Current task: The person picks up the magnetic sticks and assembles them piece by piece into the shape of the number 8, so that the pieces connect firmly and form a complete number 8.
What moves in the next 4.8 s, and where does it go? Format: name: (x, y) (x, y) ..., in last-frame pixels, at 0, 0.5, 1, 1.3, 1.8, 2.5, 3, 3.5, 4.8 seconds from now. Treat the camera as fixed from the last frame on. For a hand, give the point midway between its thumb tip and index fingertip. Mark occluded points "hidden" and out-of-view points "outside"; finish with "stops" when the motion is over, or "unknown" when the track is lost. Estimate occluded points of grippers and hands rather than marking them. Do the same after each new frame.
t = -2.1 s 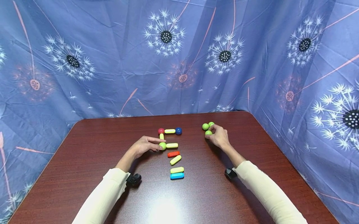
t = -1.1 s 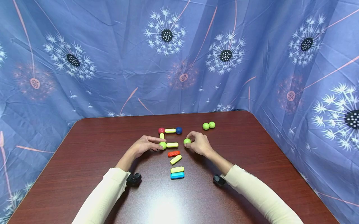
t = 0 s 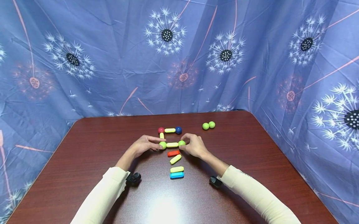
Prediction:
red magnetic stick: (174, 153) (174, 153) (174, 153) (174, 153) (171, 154) (171, 154) (170, 152) (175, 136) (181, 133)
right hand: (180, 145) (180, 143) (175, 145) (171, 150) (168, 156) (168, 156) (168, 154) (173, 138) (180, 132)

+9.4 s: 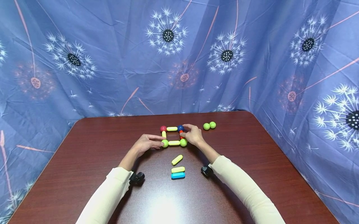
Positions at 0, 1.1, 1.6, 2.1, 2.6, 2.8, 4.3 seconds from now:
right hand: (181, 130) (181, 129) (175, 139) (173, 154) (175, 161) (176, 162) (173, 161)

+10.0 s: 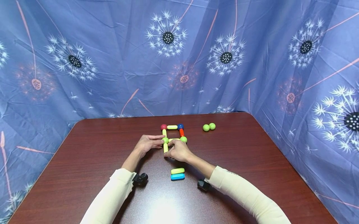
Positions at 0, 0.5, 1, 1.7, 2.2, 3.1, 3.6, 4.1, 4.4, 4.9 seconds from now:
green magnetic ball: (206, 128) (206, 128) (206, 128) (206, 128) (206, 128) (206, 128) (205, 130) (204, 130) (199, 131) (188, 136)
right hand: (165, 153) (165, 152) (167, 150) (191, 130) (204, 127) (205, 128) (205, 130) (203, 131) (199, 132) (187, 137)

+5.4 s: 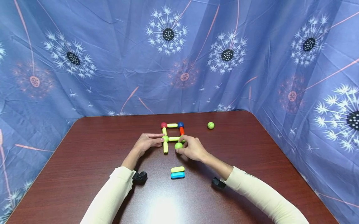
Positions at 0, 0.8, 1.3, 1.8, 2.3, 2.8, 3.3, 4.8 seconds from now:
green magnetic ball: (179, 146) (168, 157) stops
right hand: (177, 148) (166, 159) (164, 160) (164, 159) (164, 159) (170, 158) (177, 168) (178, 167)

